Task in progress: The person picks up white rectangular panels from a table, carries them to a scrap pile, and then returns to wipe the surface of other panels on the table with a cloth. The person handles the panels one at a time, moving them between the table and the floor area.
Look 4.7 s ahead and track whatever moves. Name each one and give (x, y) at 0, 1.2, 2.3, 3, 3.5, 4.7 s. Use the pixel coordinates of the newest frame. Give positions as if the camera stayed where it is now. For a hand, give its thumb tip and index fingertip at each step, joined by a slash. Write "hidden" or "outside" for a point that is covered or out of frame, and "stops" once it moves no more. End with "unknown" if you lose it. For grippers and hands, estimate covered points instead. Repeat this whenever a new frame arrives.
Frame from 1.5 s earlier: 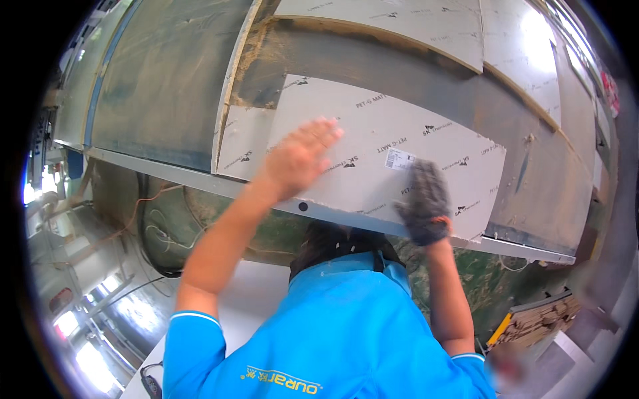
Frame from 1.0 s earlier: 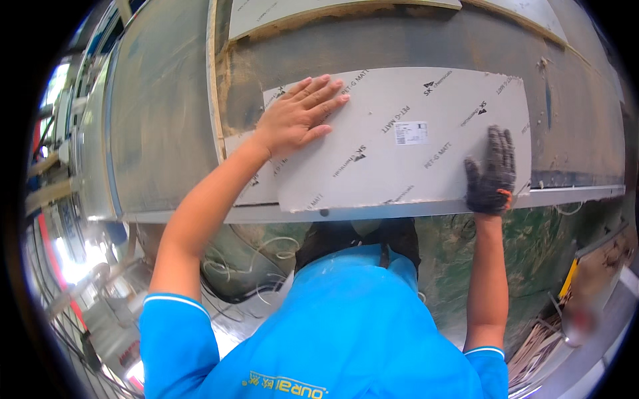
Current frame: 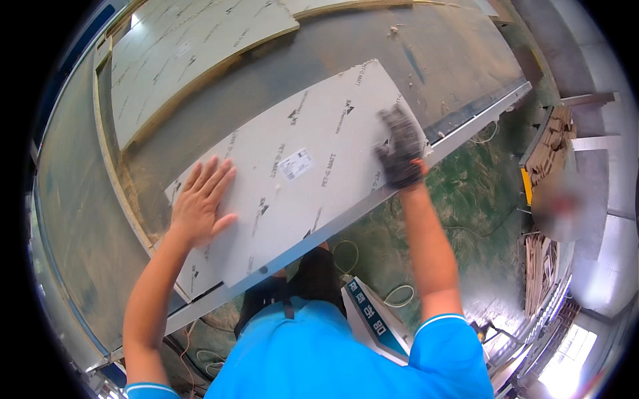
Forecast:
wide white film-covered panel: (297, 168) (294, 174) (295, 174) (301, 172) (296, 156) (378, 156)
left hand: (238, 214)/(229, 166) (299, 218)/(272, 177) unknown
right hand: (370, 145)/(382, 113) (299, 124)/(302, 92) (378, 134)/(420, 111) (409, 163)/(426, 127) (388, 123)/(403, 99) (474, 180)/(471, 179)

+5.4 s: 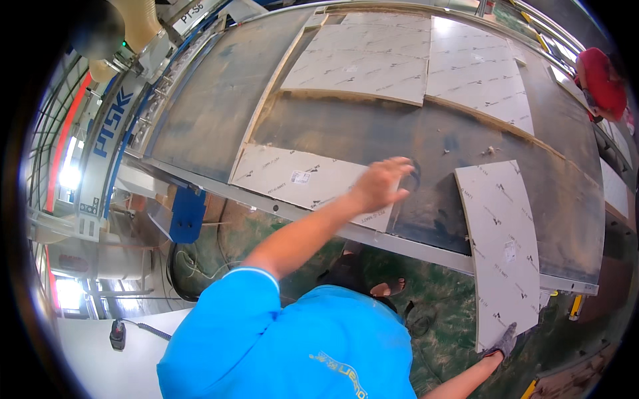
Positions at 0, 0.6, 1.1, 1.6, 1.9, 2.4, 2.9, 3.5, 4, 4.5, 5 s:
narrow white film-covered panel: (310, 182) (294, 178) (348, 177) (522, 252) (533, 273) (526, 264) (518, 267) (517, 277) (518, 233) (493, 202) (496, 225)
left hand: (402, 190)/(406, 165) (256, 167)/(243, 163) (296, 133)/(291, 130) (493, 164)/(482, 148) (496, 209)/(511, 192) (495, 217)/(514, 219) (491, 214)/(511, 215) (488, 237)/(507, 224) (483, 243)/(496, 228) (479, 248)/(493, 223) (468, 244)/(487, 218)
right hand: (516, 323)/(515, 329) (380, 235)/(405, 212) (443, 263)/(450, 264) (518, 331)/(523, 342) (515, 330)/(531, 339) (487, 193)/(514, 196) outside (499, 203)/(522, 224) (485, 191)/(511, 211) (468, 172)/(494, 164) (431, 169)/(452, 168)

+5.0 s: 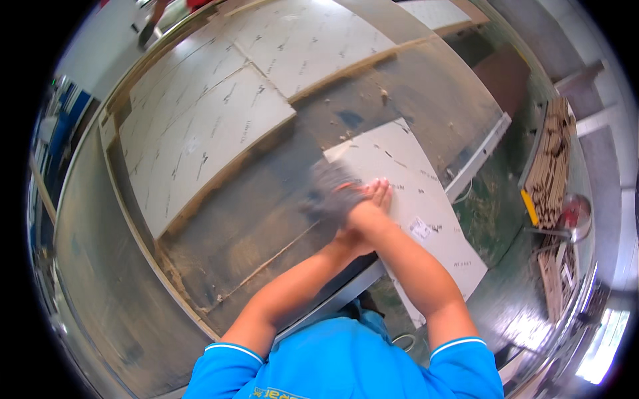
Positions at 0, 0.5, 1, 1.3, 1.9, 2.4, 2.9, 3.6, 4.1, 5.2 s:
narrow white film-covered panel: (414, 224) (401, 238) (397, 243) (407, 250) (416, 249) (391, 228) (390, 222) (388, 213) (388, 205) (390, 205)
left hand: (392, 223)/(387, 189) (376, 230)/(377, 195) (375, 230)/(375, 194) (370, 225)/(369, 187) (420, 279)/(440, 253) (419, 247)/(423, 213) unknown
right hand: (306, 204)/(318, 176) (371, 209)/(402, 186) (461, 302)/(474, 295) (464, 298)/(475, 282) (437, 317)/(439, 310) (421, 296)/(429, 285) (456, 260)/(481, 245) (456, 254)/(476, 230) (377, 234)/(350, 207) (393, 107)/(416, 103)

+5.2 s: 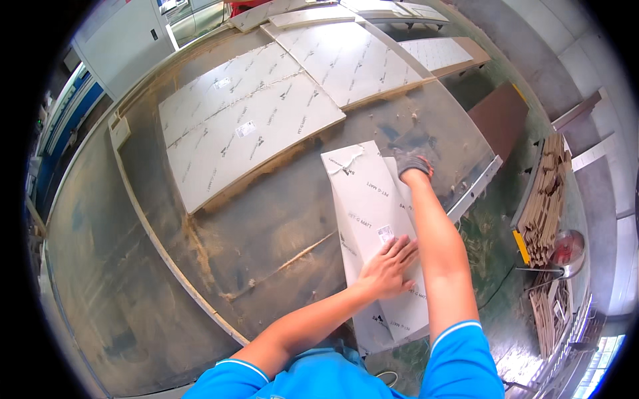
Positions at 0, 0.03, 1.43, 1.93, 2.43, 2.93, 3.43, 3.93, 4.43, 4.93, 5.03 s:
wide white film-covered panel: (401, 195) (401, 195) (401, 195) (401, 195) (401, 195) (393, 240) (406, 247) (426, 243) (496, 256) (518, 223) (524, 213)
narrow white film-covered panel: (379, 234) (380, 235) (381, 234) (382, 243) (349, 231) (372, 255) (384, 263) (408, 263) (491, 271) (512, 233) (519, 221)
left hand: (416, 279)/(418, 248) (414, 278)/(416, 247) (410, 278)/(413, 246) (395, 271)/(406, 249) (343, 168)/(333, 134) (363, 173)/(355, 142) (350, 190)/(336, 171) (397, 192)/(391, 174) (485, 218)/(482, 205) (512, 192)/(510, 175) (521, 182)/(519, 166)
right hand: (387, 147)/(407, 144) (384, 147)/(405, 143) (374, 136)/(381, 133) (383, 357)/(397, 353) (384, 352)/(385, 335) (385, 343)/(384, 329) (420, 328)/(415, 327) (412, 313)/(416, 308) (493, 311)/(492, 310) (513, 278)/(512, 280) (521, 269)/(519, 269)

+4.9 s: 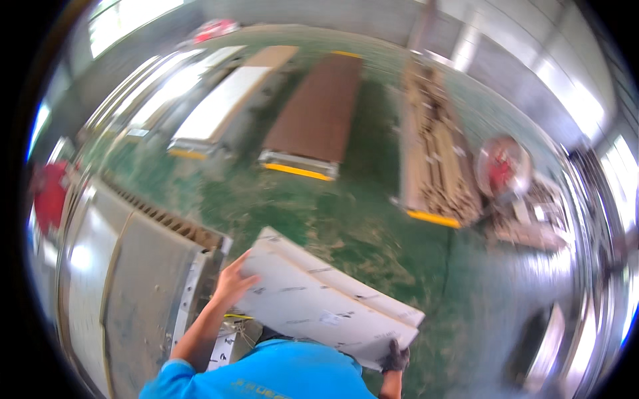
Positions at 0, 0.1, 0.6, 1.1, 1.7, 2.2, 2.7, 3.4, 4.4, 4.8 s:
wide white film-covered panel: (339, 281) (339, 258) (298, 161) (229, 137) (170, 118) (136, 117) (131, 104) (159, 77) (191, 66) (192, 73)
narrow white film-covered panel: (324, 311) (324, 290) (301, 194) (245, 159) (180, 132) (148, 125) (137, 117) (158, 91) (188, 78) (191, 88)
left hand: (260, 279)/(252, 250) (266, 253)/(257, 224) (242, 181)/(228, 169) (200, 171)/(189, 177) (146, 146)/(142, 154) (121, 140)/(118, 149) (114, 123)/(111, 129) (143, 95)/(144, 99) (157, 91)/(158, 92) (171, 82)/(173, 84)
right hand: (392, 342)/(400, 336) (398, 326)/(403, 319) (374, 205)/(378, 203) (298, 136)/(300, 136) (221, 112)/(221, 111) (174, 104)/(175, 104) (168, 103)/(170, 105) (177, 79)/(180, 82) (198, 74)/(199, 77) (202, 82)/(206, 82)

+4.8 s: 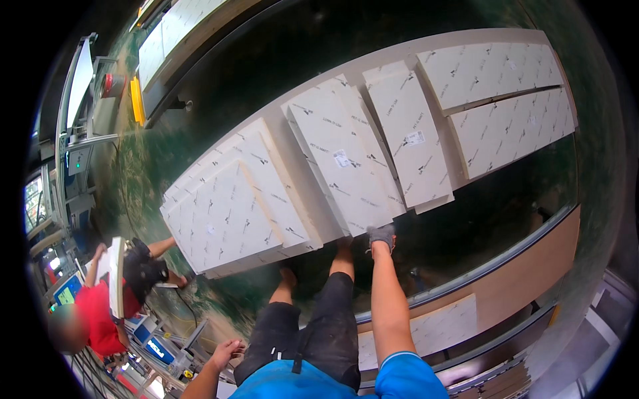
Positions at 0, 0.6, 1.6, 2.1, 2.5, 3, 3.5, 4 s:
wide white film-covered panel: (361, 150) (331, 165) (331, 165) (331, 165) hidden hidden hidden hidden
narrow white film-covered panel: (339, 162) (350, 164) (437, 130) hidden hidden hidden hidden hidden
left hand: (236, 342)/(242, 343) (240, 342)/(244, 341) (252, 334)/(253, 333) (250, 338)/(251, 340) (228, 354)/(230, 352) (217, 346)/(219, 344) (179, 327)/(179, 326) (107, 282)/(107, 281)
right hand: (368, 226)/(380, 224) (373, 226)/(388, 224) (454, 198)/(453, 196) (337, 251)/(340, 251) (224, 296)/(228, 293) (187, 287)/(191, 283) (117, 267)/(118, 259) (136, 227)/(141, 221)

